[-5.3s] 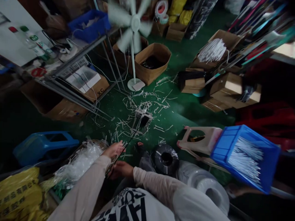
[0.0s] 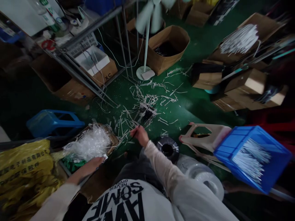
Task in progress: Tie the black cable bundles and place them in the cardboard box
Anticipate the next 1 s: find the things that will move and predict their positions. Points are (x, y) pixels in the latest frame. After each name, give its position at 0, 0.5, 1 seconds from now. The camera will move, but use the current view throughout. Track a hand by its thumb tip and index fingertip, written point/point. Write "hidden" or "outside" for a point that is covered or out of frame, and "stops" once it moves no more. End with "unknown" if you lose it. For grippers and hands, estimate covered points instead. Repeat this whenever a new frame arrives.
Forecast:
black cable: (134, 133) (117, 155) (142, 138)
right hand: (143, 123)/(142, 125) (122, 150)/(117, 149) (142, 133)/(143, 136)

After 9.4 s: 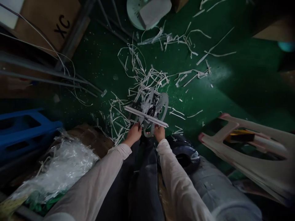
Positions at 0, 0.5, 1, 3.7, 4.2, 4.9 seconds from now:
black cable: (139, 126) (138, 122) (143, 136) outside outside outside
left hand: (140, 128)/(141, 123) (138, 123)/(138, 119) (141, 140)/(143, 144) outside unknown

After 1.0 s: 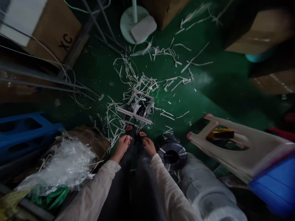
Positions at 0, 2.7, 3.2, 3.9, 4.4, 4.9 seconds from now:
black cable: (131, 132) outside (102, 206) outside outside (100, 207)
left hand: (130, 135)/(131, 139) outside unknown

